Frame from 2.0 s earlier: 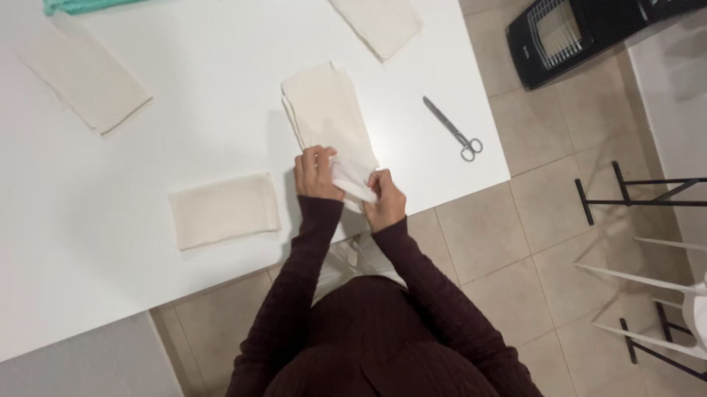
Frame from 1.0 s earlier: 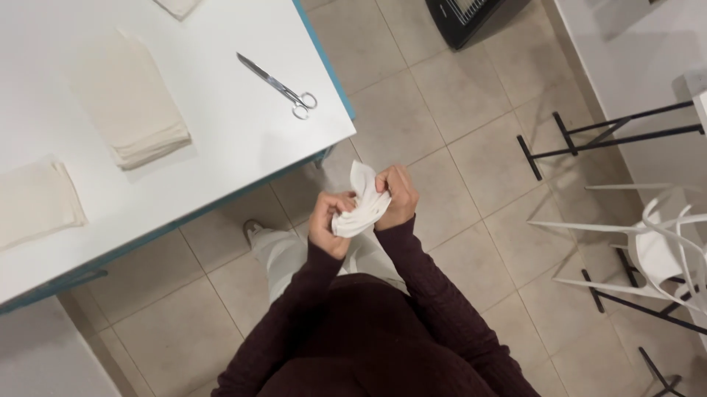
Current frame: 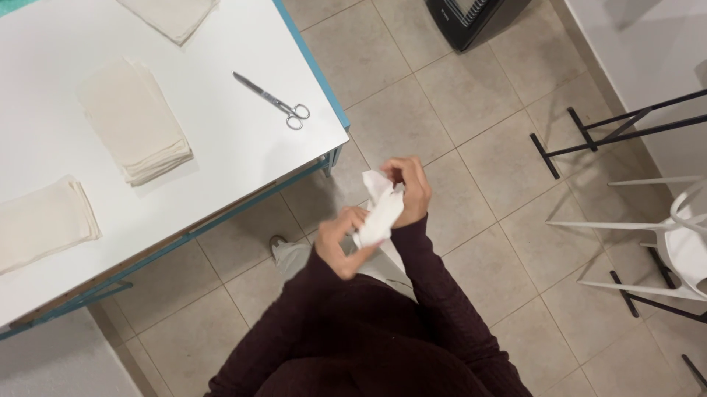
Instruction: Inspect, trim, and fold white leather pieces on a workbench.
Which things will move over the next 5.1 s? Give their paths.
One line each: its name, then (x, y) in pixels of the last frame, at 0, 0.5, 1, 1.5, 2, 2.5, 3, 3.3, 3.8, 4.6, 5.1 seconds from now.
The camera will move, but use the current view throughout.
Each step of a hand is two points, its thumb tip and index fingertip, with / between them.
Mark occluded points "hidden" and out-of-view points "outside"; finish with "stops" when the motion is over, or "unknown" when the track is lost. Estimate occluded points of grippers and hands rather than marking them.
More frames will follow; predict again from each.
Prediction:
white fabric piece: (379, 214) (362, 219) (364, 225) (365, 223) (371, 222) (362, 194) (337, 209) (354, 209) (346, 200) (361, 207) (365, 198)
left hand: (381, 239)/(363, 239) (338, 190)/(348, 197) (339, 215)/(364, 214) (327, 206)/(351, 214) (336, 203)/(359, 180) (351, 207)/(349, 204) (271, 191)/(267, 188) (301, 193)/(304, 192) (273, 198)/(277, 195) (367, 207)/(371, 196) (351, 205)/(343, 202)
right hand: (377, 170)/(385, 167) (393, 228)/(367, 238) (402, 221)/(364, 232) (417, 234)/(396, 235) (412, 225)/(408, 231) (367, 209)/(363, 201) (397, 186)/(382, 184) (426, 173)/(383, 171) (401, 184)/(397, 159) (356, 214)/(357, 188) (392, 192)/(394, 187)

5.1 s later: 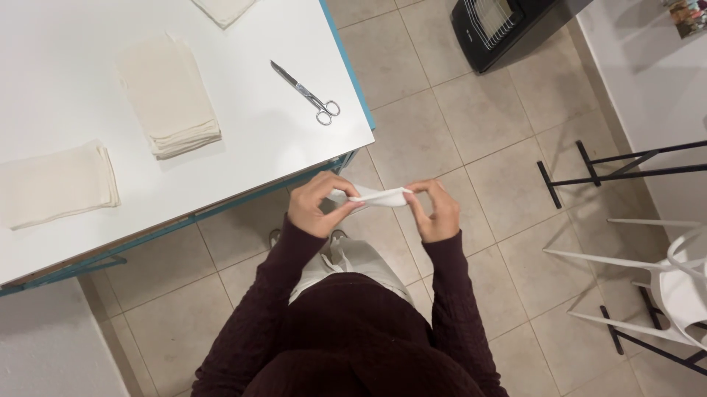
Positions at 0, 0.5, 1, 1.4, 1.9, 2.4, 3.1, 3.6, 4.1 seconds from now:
white fabric piece: (376, 197) (389, 212) (387, 217) (391, 217) (383, 235) (354, 240) (343, 236) (347, 246) (295, 256)
left hand: (362, 203)/(355, 199) (359, 214)/(354, 203) (330, 198)/(333, 206) (335, 209)/(317, 196) (339, 232)/(340, 224) (320, 234)/(322, 232) (325, 243)/(327, 241) (348, 248)/(336, 246) (295, 256)/(288, 258)
right hand: (402, 194)/(405, 189) (423, 181)/(430, 189) (452, 189)/(441, 205) (456, 187)/(439, 204) (440, 223)/(409, 202) (403, 248)/(407, 245) (461, 217)/(435, 239) (349, 255)/(355, 229) (308, 245)/(313, 248)

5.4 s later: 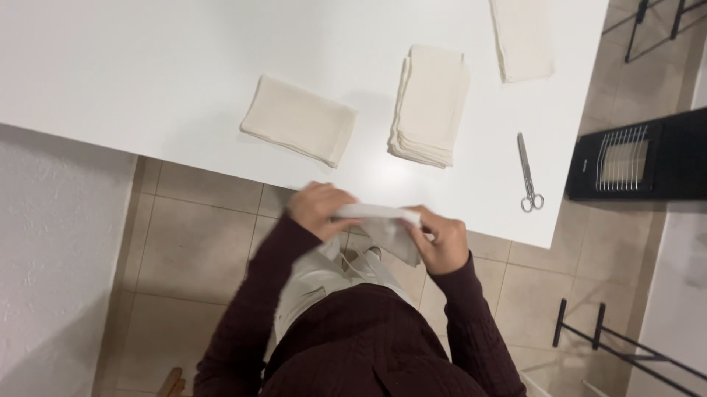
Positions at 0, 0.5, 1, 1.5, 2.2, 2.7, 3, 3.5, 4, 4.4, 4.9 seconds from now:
white fabric piece: (381, 224) (314, 121) (312, 117) (315, 110) (320, 112) (323, 112) (323, 110) (322, 110) (321, 110) (301, 103) (301, 103)
white fabric piece: (431, 103) (431, 103) (431, 103) (431, 103) (431, 103) (431, 103) (431, 103) (431, 103) (431, 103) (431, 103) (446, 95)
left hand: (357, 223)/(353, 206) (282, 99)/(272, 102) (284, 101)/(264, 96) (282, 96)/(270, 98) (293, 98)/(277, 99) (293, 95)/(279, 96) (293, 93)/(278, 95) (292, 89)/(279, 91) (286, 91)/(261, 80) (336, 132)/(333, 98) (403, 150)/(388, 108)
right hand: (404, 220)/(398, 215) (355, 117)/(359, 121) (342, 130)/(357, 120) (320, 127)/(322, 127) (297, 141)/(297, 139) (289, 151)/(287, 147) (290, 141)/(292, 140) (289, 182)/(293, 181) (340, 145)/(334, 133) (426, 140)/(430, 129) (443, 124)/(447, 119)

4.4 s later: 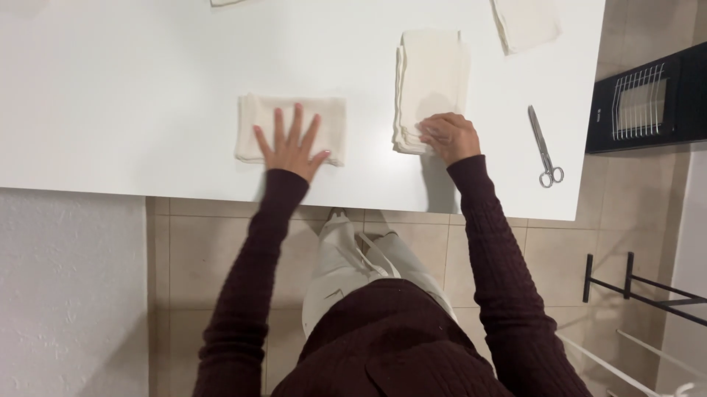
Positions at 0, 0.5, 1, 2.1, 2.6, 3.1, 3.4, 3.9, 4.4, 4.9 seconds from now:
white fabric piece: (433, 88) (437, 94) (442, 188) (592, 282) (584, 304) (540, 343) (555, 361) (540, 375) (508, 326) (538, 352)
left hand: (327, 150)/(317, 115) (400, 163)/(376, 123) (435, 199)/(437, 209) (593, 260)/(611, 258) (564, 317)/(550, 310) (541, 341)/(530, 336) (559, 371)/(543, 366) outside/(548, 377) (501, 332)/(521, 327) (498, 328)/(534, 356)
right hand: (421, 138)/(423, 127) (438, 127)/(441, 122) (459, 197)/(474, 181) (586, 300)/(589, 313) (611, 293)/(625, 302) (543, 346)/(544, 349) (560, 358)/(547, 358) (571, 360)/(562, 367) (519, 329)/(512, 299) (596, 346)/(574, 375)

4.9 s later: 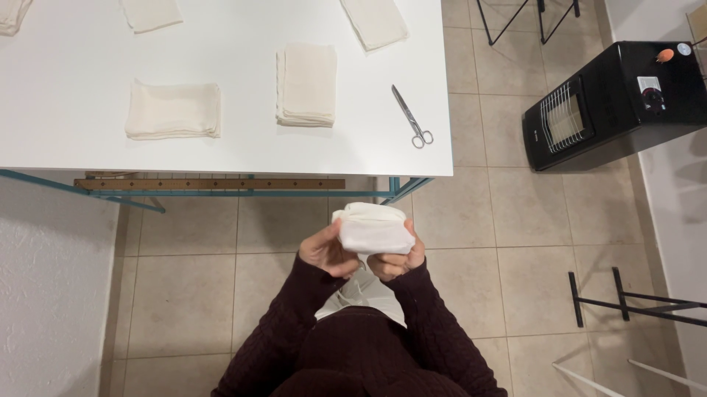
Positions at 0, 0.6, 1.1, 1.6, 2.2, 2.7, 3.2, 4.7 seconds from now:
white fabric piece: (373, 228) (374, 230) (378, 220) (376, 215) (374, 205) (356, 210) (375, 230) (374, 229)
left hand: (333, 211)/(359, 223) (336, 224)/(362, 209) (348, 218)/(357, 213) (367, 222)/(362, 220) (310, 188)/(323, 194) (330, 195)/(350, 201) (372, 219)/(381, 229) (356, 227)/(366, 225)
right hand: (418, 207)/(409, 243) (416, 215)/(404, 235) (421, 219)/(390, 209) (402, 213)/(386, 225) (412, 213)/(395, 204) (423, 201)/(424, 203) (377, 213)/(380, 210) (385, 216)/(384, 203)

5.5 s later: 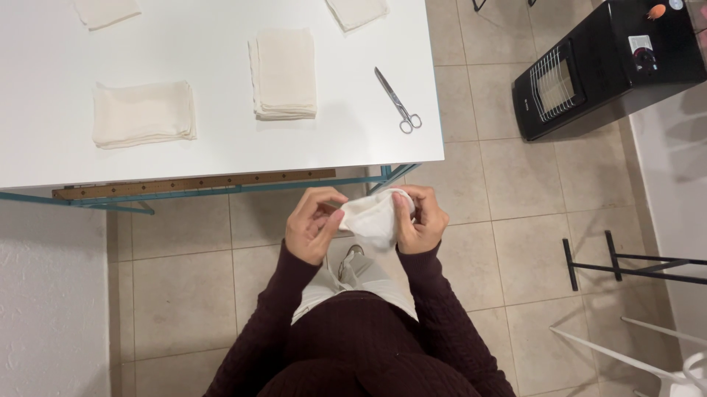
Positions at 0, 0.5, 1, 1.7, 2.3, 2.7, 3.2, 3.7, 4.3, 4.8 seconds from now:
white fabric piece: (373, 218) (387, 226) (386, 224) (364, 227) (359, 238) (291, 217) (209, 189) (213, 164) (155, 145) (156, 150)
left hand: (341, 209)/(344, 197) (379, 226)/(368, 205) (370, 223)/(365, 217) (338, 229)/(328, 228) (353, 229)/(353, 220) (227, 209)/(232, 205) (136, 178)/(155, 180) (159, 154)/(139, 150) (105, 140)/(110, 148) (102, 150)/(102, 148)
right hand: (396, 192)/(396, 192) (408, 208)/(409, 207) (416, 210)/(417, 211) (384, 231)/(392, 231) (357, 263)/(354, 194) (337, 194)/(340, 198) (258, 155)/(266, 165) (213, 153)/(216, 166) (182, 126)/(191, 128) (179, 131)/(189, 129)

